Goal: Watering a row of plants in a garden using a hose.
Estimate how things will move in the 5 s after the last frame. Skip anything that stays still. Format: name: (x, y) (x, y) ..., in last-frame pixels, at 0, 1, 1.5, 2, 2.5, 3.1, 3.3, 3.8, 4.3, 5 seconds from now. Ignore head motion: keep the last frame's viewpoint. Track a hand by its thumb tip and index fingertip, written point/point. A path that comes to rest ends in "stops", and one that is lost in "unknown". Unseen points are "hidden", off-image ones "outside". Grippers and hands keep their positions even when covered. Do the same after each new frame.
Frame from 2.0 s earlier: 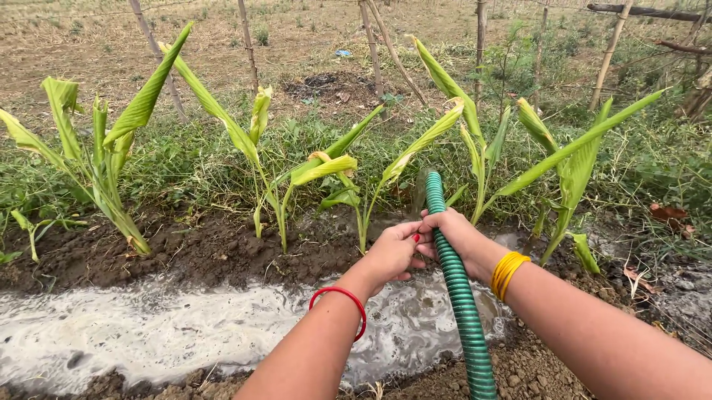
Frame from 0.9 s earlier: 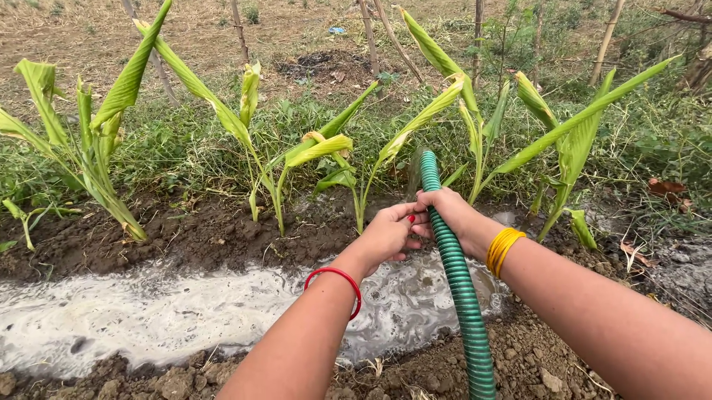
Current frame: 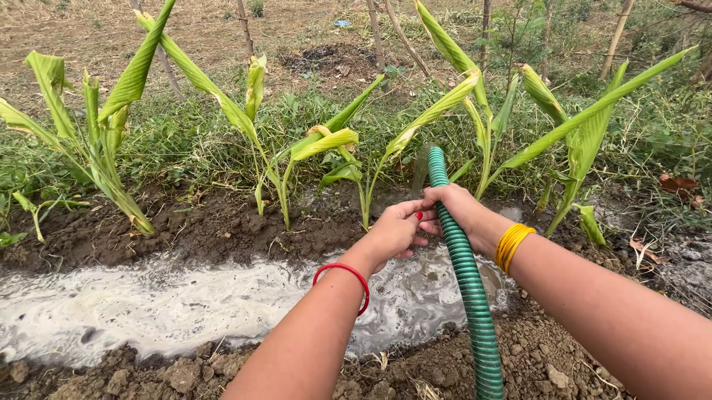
green ribbed hose: (466, 272) (469, 275) (468, 276) (468, 278) (468, 278) (467, 275) (465, 271) (459, 248) (459, 246) (460, 254)

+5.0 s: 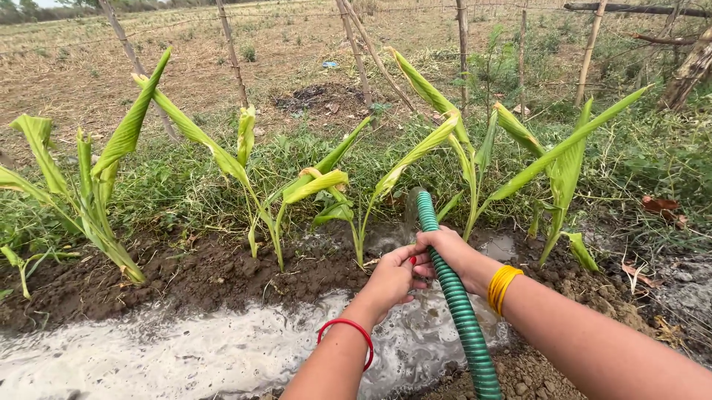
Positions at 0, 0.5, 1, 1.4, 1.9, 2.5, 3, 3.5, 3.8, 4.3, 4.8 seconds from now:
green ribbed hose: (455, 293) (458, 298) (458, 301) (457, 303) (458, 300) (448, 283) (447, 283) (449, 286) (447, 286) (453, 272) (440, 254)
left hand: (416, 261)/(431, 253) (416, 264)/(431, 252) (414, 261)/(424, 247) (413, 261)/(420, 241) (416, 259)/(421, 239) (413, 264)/(422, 243) (411, 263)/(418, 242) (413, 261)/(419, 240) (413, 259)/(417, 238) (422, 258)/(431, 248) (431, 263)/(416, 231)
right hand: (418, 243)/(421, 241) (419, 245)/(421, 243) (418, 244)/(420, 242) (419, 247)/(420, 242) (420, 246)/(421, 239) (419, 250)/(419, 239) (419, 250)/(418, 239) (419, 249)/(418, 238) (418, 245)/(417, 237) (425, 241)/(423, 234) (418, 231)/(430, 220)

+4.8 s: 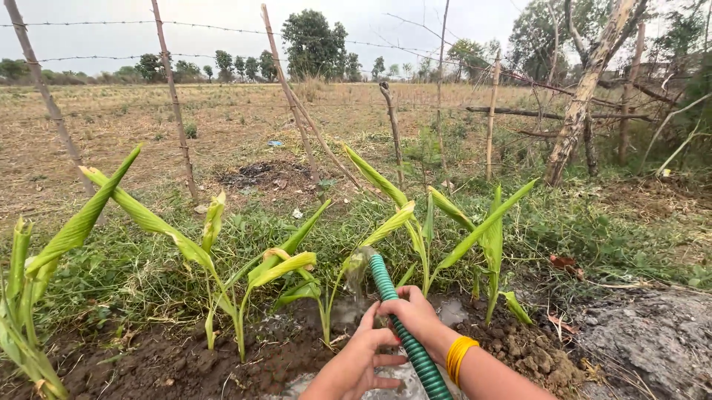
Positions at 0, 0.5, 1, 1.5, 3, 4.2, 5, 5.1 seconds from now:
green ribbed hose: (404, 329) (431, 344) (392, 330) (384, 308) (384, 338) (408, 378) (406, 385) (407, 387)
left hand: (399, 340)/(380, 307) (463, 369)/(422, 318) (410, 322)/(391, 307) (391, 284)/(385, 279) (367, 286)/(377, 297) (378, 291)/(369, 277) (381, 294)/(382, 285) (381, 294)/(381, 285)
right hand: (382, 308)/(391, 295) (394, 313)/(404, 318) (408, 331)/(403, 356) (380, 332)/(388, 349) (356, 235)/(346, 245) (367, 254)/(374, 237) (369, 269)/(380, 247) (368, 271)/(381, 247)

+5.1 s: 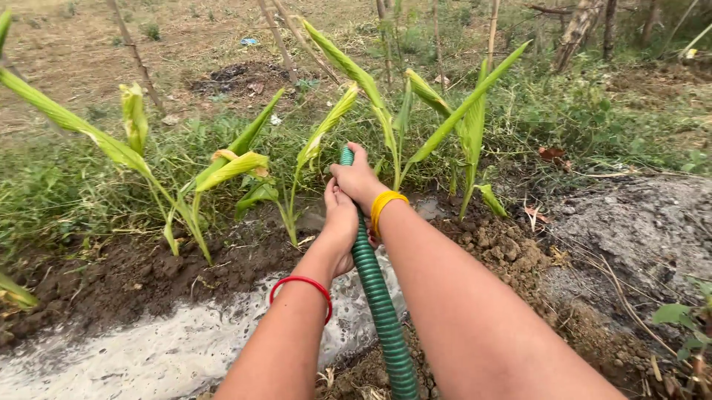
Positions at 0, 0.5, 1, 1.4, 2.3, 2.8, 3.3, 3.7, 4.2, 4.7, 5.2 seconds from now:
green ribbed hose: (372, 276) (358, 275) (367, 277) (365, 278) (477, 216) (486, 243) (487, 255) (469, 253) (447, 262) (440, 267) (446, 270)
left hand: (340, 187)/(343, 179) (336, 189)/(341, 182) (338, 193)/(343, 185) (338, 193)/(343, 189) (490, 160)/(488, 157) (499, 190)/(498, 187) (500, 189)/(483, 187) (476, 182)/(464, 185) (473, 218)/(432, 199) (467, 225)/(447, 206) (476, 224)/(447, 211)
right hand: (333, 167)/(349, 142) (328, 170)/(348, 145) (330, 173)/(349, 146) (331, 177)/(350, 149) (481, 146)/(501, 128) (483, 171)/(492, 186) (474, 171)/(476, 183) (446, 167)/(449, 175) (426, 201)/(432, 205) (413, 209)/(416, 207) (421, 209)/(422, 208)

